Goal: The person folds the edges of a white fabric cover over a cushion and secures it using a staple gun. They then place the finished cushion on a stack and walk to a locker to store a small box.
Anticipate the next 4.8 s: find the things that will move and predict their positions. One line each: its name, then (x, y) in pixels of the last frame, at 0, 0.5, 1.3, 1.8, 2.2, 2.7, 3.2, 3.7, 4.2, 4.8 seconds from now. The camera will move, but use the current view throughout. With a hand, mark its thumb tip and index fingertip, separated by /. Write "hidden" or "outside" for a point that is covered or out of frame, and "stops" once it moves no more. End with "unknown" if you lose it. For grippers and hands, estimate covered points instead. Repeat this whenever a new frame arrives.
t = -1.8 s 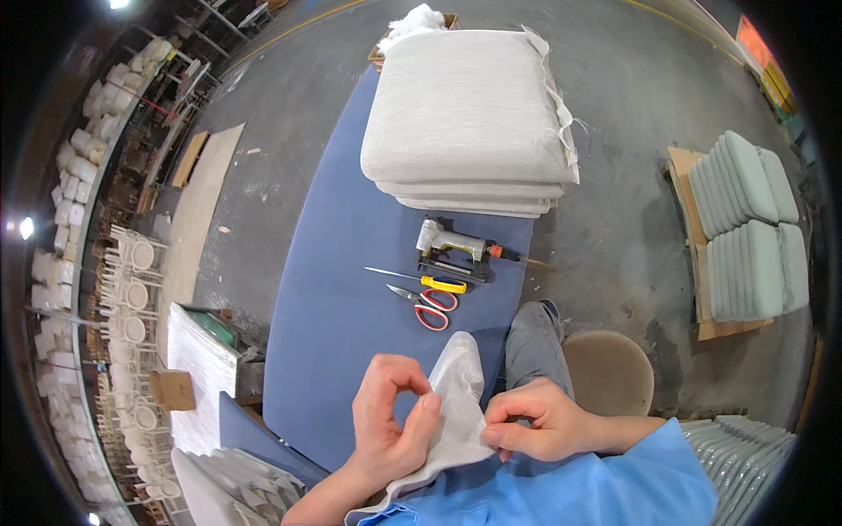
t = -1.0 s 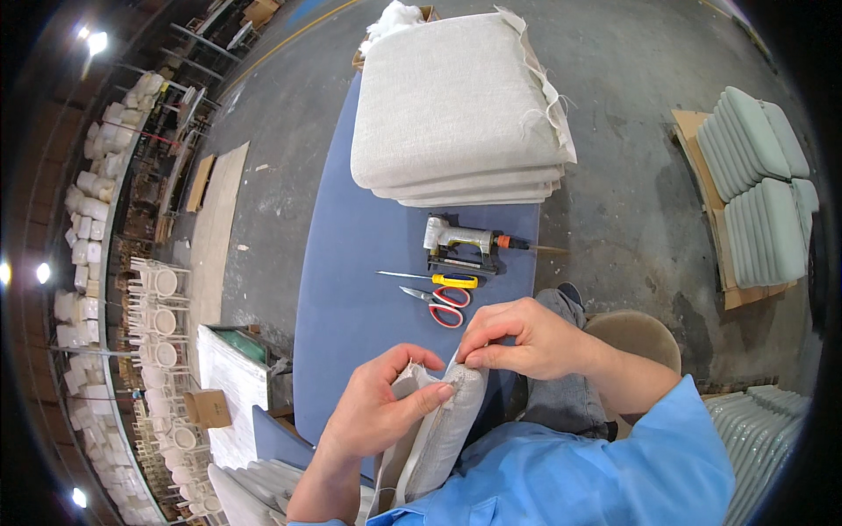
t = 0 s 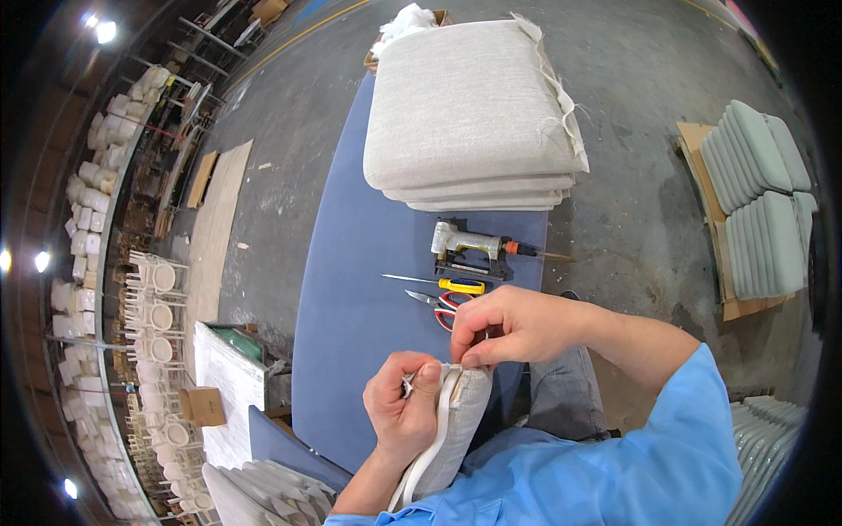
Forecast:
light gray fabric-covered cushion: (446, 431) (440, 429) (430, 435) (423, 447) (416, 438) (424, 449) (449, 437) (430, 436) (441, 424) (450, 414)
left hand: (434, 362)/(432, 370) (439, 362)/(429, 365) (408, 381)/(418, 373) (399, 398)/(417, 384) (415, 415)/(388, 380) (407, 411)/(408, 400) (428, 442)/(440, 427) (413, 404)/(410, 399) (426, 418)/(431, 406) (481, 470)/(486, 469)
right hand: (467, 364)/(463, 361) (462, 365)/(461, 359) (452, 367)/(452, 360) (443, 379)/(440, 369) (438, 385)/(435, 375) (444, 375)/(448, 360) (460, 388)/(470, 418) (473, 387)/(462, 370) (465, 396)/(449, 377) (446, 397)/(480, 456)

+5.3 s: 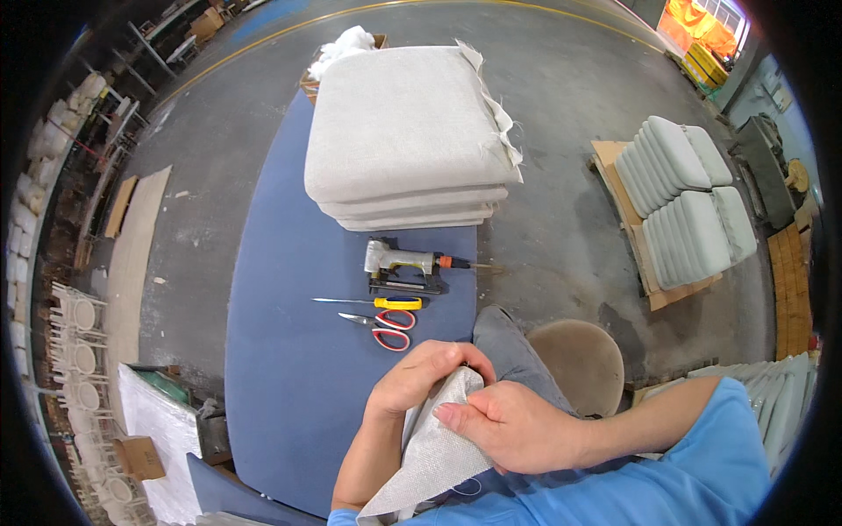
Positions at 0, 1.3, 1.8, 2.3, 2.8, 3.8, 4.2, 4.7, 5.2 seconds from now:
light gray fabric-covered cushion: (434, 447) (403, 426) (421, 417) (410, 420) (418, 422) (394, 412) (389, 412) (379, 411) (375, 416)
left hand: (462, 353)/(488, 373) (421, 372)/(452, 377) (434, 316)/(469, 345) (437, 320)/(475, 339) (423, 327)/(450, 351) (389, 368)/(422, 367) (403, 382)/(427, 380) (382, 372)/(402, 370) (383, 379)/(399, 375)
right hand: (439, 409)/(460, 442) (414, 433)/(420, 446) (438, 451)/(439, 455) (434, 462)/(423, 458) (433, 453)/(420, 454) (410, 437)/(403, 449) (406, 442)/(385, 450) (397, 440)/(378, 447) (390, 430)/(374, 436)

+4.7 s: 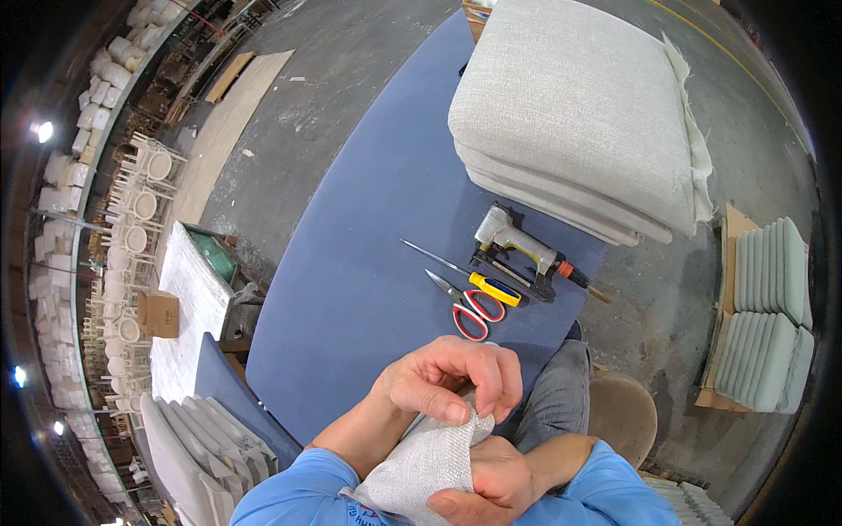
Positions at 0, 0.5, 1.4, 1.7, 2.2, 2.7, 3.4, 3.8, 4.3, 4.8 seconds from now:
light gray fabric-covered cushion: (428, 460) (421, 467) (425, 475) (424, 472) (418, 468) (416, 462) (405, 461) stops
left hand: (455, 418)/(478, 418) (453, 431)/(473, 426) (468, 455)/(473, 435) (468, 432)/(495, 418) (466, 424)/(482, 427) (452, 403)/(462, 408) (443, 400)/(463, 411) (443, 415)/(457, 414) (440, 425)/(454, 425) (423, 429)/(443, 418)
right hand: (430, 501)/(405, 495) (430, 494)/(407, 487) (440, 505)/(404, 495) (436, 501)/(405, 492) (437, 500)/(405, 490) (434, 499)/(408, 489) (424, 493)/(413, 485) (422, 494)/(405, 482) (418, 499)/(398, 486) (409, 497)/(391, 487)

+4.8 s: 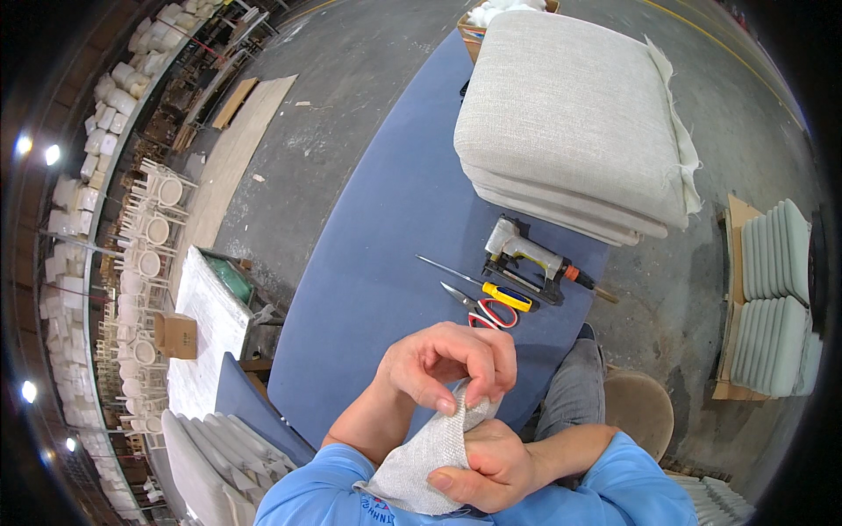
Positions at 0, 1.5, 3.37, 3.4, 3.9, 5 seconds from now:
light gray fabric-covered cushion: (428, 450) (444, 458) (517, 495) stops
left hand: (446, 415)/(464, 406) (478, 398)/(514, 406) (572, 437)/(578, 418) (572, 437)/(578, 417) (588, 439)/(586, 417) (588, 417)/(579, 416)
right hand: (436, 481)/(418, 475) (459, 476)/(465, 489) (558, 462)/(547, 466) (559, 460)/(548, 465) (570, 441)/(553, 468) (565, 455)/(545, 495)

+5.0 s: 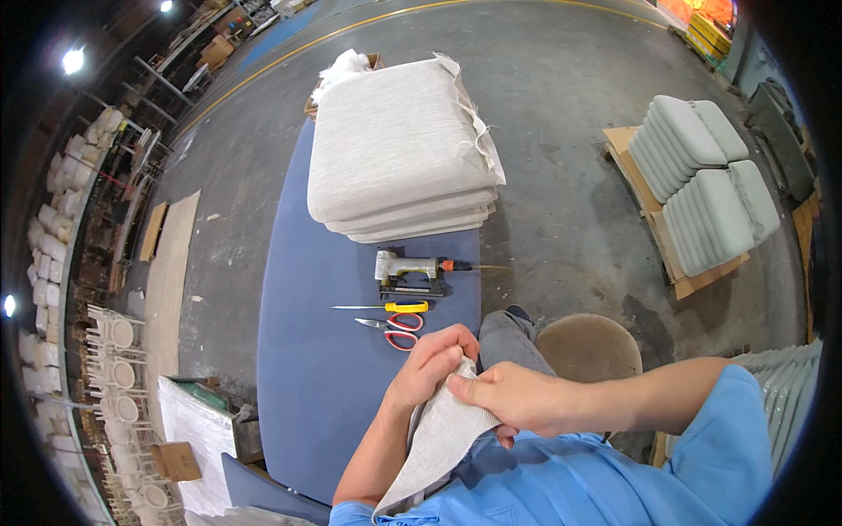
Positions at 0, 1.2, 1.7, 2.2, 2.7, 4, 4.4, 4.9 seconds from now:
light gray fabric-covered cushion: (443, 431) (393, 413) (395, 408) (362, 400) (350, 401) (351, 395) stops
left hand: (463, 351)/(471, 358) (433, 338)/(435, 373) (408, 335)/(437, 355) (371, 372)/(388, 369) (362, 369)/(370, 373) (358, 364)/(371, 365) (357, 369)/(370, 368) (351, 366)/(357, 359)
right hand: (446, 380)/(462, 424) (380, 448)/(369, 445) (394, 443)/(384, 438) (362, 433)/(353, 431) (340, 424)/(361, 434) (353, 417)/(355, 426) (359, 418)/(358, 429) (370, 418)/(367, 426)

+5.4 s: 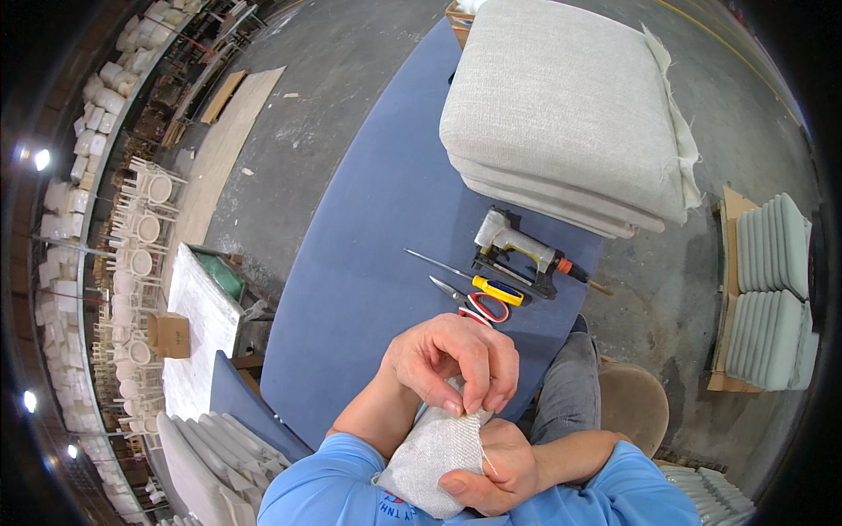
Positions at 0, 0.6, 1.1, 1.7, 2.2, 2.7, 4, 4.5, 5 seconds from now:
light gray fabric-covered cushion: (437, 450) (436, 453) (424, 458) (418, 456) (417, 462) (412, 465) (406, 464) (414, 441) (402, 449)
silver pneumatic staple gun: (516, 245) (516, 245) (516, 245) (516, 245) (516, 245) (516, 245) (516, 245) (517, 243) (506, 227)
left hand: (454, 417)/(466, 411) (456, 424)/(470, 416) (456, 441)/(460, 428) (467, 439)/(452, 424) (464, 432)/(481, 403) (457, 418)/(470, 392) (463, 389)/(464, 343) (450, 373)/(454, 329) (447, 376)/(447, 333)
right hand: (446, 481)/(415, 471) (445, 482)/(423, 476) (441, 478)/(424, 475) (447, 484)/(414, 459) (450, 482)/(413, 462) (447, 453)/(437, 439) (458, 405)/(451, 426) (529, 245)/(530, 234) (517, 242)/(522, 205)

